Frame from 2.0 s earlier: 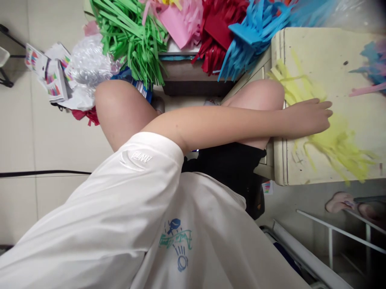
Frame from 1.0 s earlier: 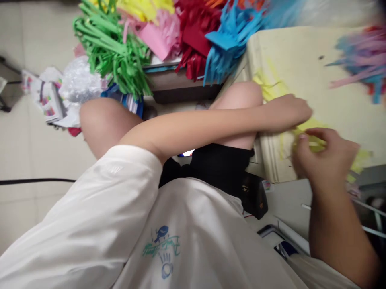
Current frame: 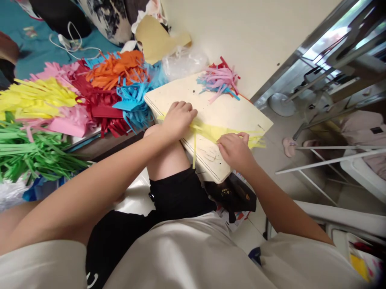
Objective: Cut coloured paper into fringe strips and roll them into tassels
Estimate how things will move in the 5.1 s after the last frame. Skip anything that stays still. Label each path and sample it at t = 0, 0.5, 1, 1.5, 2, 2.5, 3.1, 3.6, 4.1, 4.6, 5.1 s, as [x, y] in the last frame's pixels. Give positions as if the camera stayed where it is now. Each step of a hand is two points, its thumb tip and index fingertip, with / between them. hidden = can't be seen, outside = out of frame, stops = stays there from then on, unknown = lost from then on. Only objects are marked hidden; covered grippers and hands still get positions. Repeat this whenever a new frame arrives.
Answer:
yellow fringed paper tassel: [210, 131] [209, 132] [208, 131] [214, 140] [206, 133] [212, 141] stops
left hand: [189, 119]/[194, 119] [199, 141]/[204, 118] [184, 107]/[191, 105] [195, 141]/[216, 138] [191, 140]/[184, 136] [200, 153]/[206, 141] [203, 140]/[194, 142] [202, 138]/[194, 140] [203, 138]/[193, 140] [203, 137]/[194, 139] [205, 134]/[205, 129]
right hand: [221, 144]/[218, 147] [221, 143]/[220, 147] [222, 145]/[219, 149] [218, 149]/[212, 149] [221, 148]/[219, 152] [220, 153]/[217, 157] [223, 144]/[227, 151] [222, 144]/[225, 149] stops

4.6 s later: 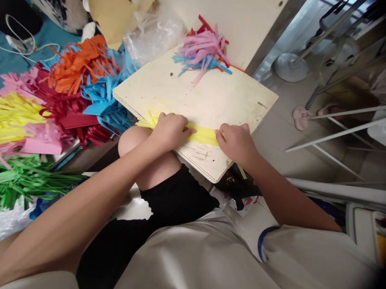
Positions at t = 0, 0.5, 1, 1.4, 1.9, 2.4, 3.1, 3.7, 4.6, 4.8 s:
yellow fringed paper tassel: [203, 135] [203, 134] [205, 133] [203, 133] [202, 146] [202, 144] [203, 142] stops
left hand: [192, 130]/[181, 134] [193, 126]/[191, 119] [203, 156]/[204, 139] [201, 161]/[202, 137] [186, 152]/[190, 154] [186, 149]/[187, 154] [190, 137]/[184, 141] [189, 135]/[182, 142] [195, 137]/[197, 140] [194, 146]/[195, 148]
right hand: [218, 131]/[221, 138] [217, 131]/[222, 136] [216, 135]/[218, 125] [206, 157]/[205, 138] [212, 158]/[208, 151] [213, 153]/[210, 154] [218, 141]/[223, 148] [219, 142]/[224, 147] [219, 140]/[221, 141] [216, 142]/[212, 138]

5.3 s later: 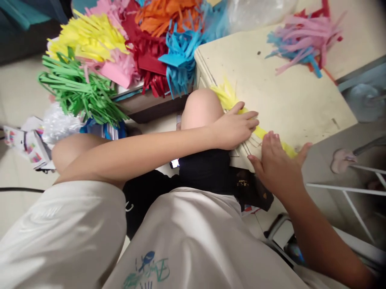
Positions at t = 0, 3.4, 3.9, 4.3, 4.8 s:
left hand: [244, 134]/[247, 136] [259, 121]/[244, 125] [245, 116]/[245, 120] [250, 114]/[244, 118] [248, 112]/[238, 116]
right hand: [254, 154]/[264, 132] [273, 148]/[278, 145] [278, 147]/[281, 144] stops

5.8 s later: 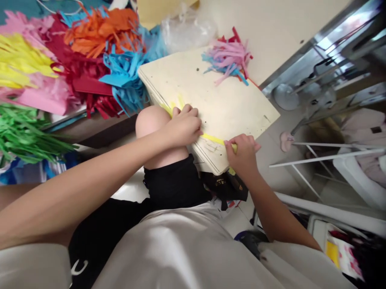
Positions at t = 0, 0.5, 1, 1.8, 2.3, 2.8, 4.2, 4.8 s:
yellow fringed paper tassel: [212, 139] [210, 139] [212, 140] [212, 139] [211, 138] [213, 137] [217, 136] [216, 148]
left hand: [198, 131]/[194, 134] [197, 131]/[194, 133] [199, 129]/[193, 133] [204, 131]/[199, 139] [200, 130]/[196, 138] [199, 128]/[198, 131] [205, 124]/[212, 130] [207, 142]/[209, 145]
right hand: [226, 142]/[229, 147] [225, 143]/[228, 147] [225, 143]/[228, 147] [220, 145]/[222, 144] [224, 143]/[222, 145] [226, 143]/[227, 145] [228, 139]/[225, 139] [215, 152]/[223, 151]

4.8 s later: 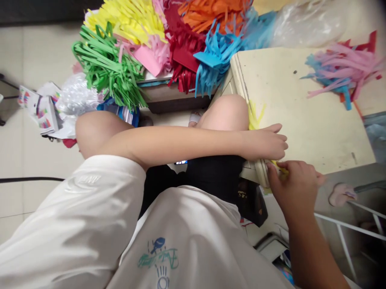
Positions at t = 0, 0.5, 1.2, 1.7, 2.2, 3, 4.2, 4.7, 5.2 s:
yellow fringed paper tassel: [273, 162] [285, 116] [154, 62] [161, 74] [160, 69] [162, 73] [164, 75] [155, 58] [157, 52]
left hand: [267, 152]/[266, 156] [292, 105]/[275, 100] [144, 63]/[147, 66] [166, 71]/[158, 80] [161, 69]/[152, 77] [144, 78]/[150, 82] unknown

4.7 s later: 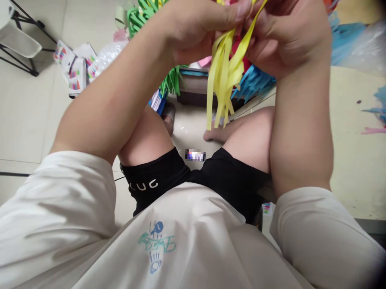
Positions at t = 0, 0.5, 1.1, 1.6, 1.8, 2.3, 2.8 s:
yellow fringed paper tassel: [228, 52] [230, 46] [229, 44] [226, 51] [224, 55] [222, 84] [227, 82]
left hand: outside/[256, 11] outside/[243, 7] outside [251, 11]/[240, 17] [234, 36]/[237, 25] [241, 54]/[237, 38] [242, 54]/[234, 41]
right hand: [253, 16]/[245, 11] [245, 2]/outside outside [238, 12]/outside [238, 20]/outside [262, 12]/[249, 25] [257, 19]/[254, 28]

